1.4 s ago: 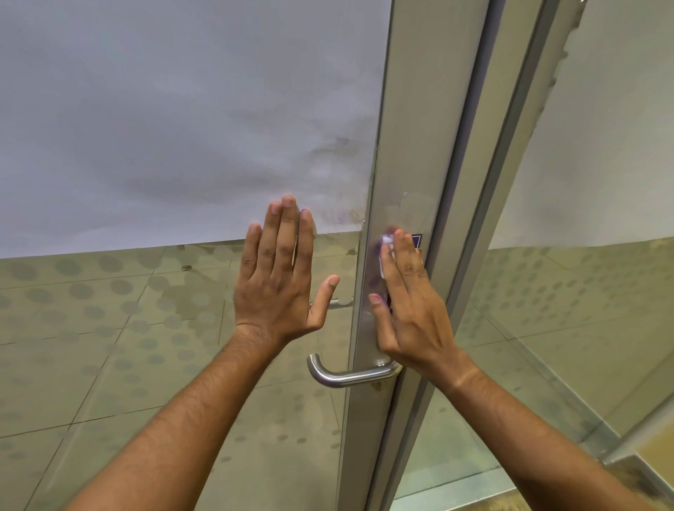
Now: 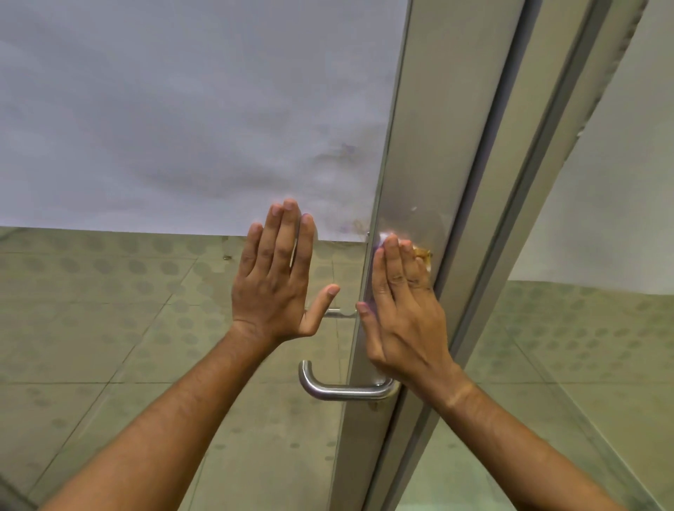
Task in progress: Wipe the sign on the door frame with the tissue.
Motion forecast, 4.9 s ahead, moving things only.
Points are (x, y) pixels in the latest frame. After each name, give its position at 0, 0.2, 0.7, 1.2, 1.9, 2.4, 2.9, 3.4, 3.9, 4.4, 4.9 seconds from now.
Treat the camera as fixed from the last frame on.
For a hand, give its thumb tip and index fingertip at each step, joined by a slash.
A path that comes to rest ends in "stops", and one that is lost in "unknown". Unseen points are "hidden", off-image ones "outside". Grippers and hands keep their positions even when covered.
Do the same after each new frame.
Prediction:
stained white tissue: (403, 249) (406, 254) (404, 257) (386, 292) (392, 291) (395, 282) (395, 299) (386, 319) (409, 253) (406, 258) (406, 253)
right hand: (360, 298)/(384, 244) (371, 303)/(391, 250) (371, 306)/(384, 255) (351, 343)/(368, 286) (351, 344)/(376, 285) (361, 342)/(376, 282) (367, 360)/(375, 301) (360, 370)/(366, 315) (366, 294)/(403, 244) (364, 307)/(393, 254) (367, 305)/(389, 253)

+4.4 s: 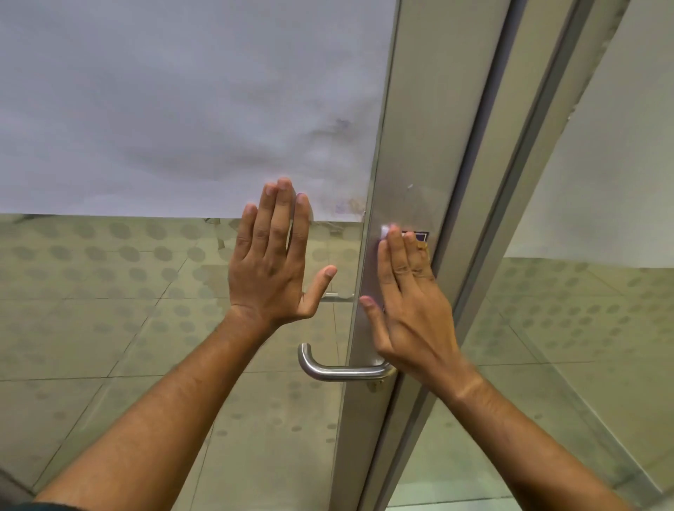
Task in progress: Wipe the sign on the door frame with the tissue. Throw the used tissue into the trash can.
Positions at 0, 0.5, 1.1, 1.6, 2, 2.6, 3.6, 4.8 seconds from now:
stained white tissue: (402, 238) (402, 232) (393, 288) (398, 296) (362, 301) (149, 383) outside outside
left hand: (329, 255)/(292, 188) (330, 255)/(294, 188) (331, 255)/(293, 188) (330, 257)/(291, 188) (311, 329)/(270, 261) (114, 475)/(8, 411) outside outside
right hand: (361, 289)/(389, 234) (364, 286)/(385, 233) (390, 317)/(369, 290) (401, 321)/(387, 296) (390, 336)/(362, 298) (203, 409)/(148, 382) outside outside

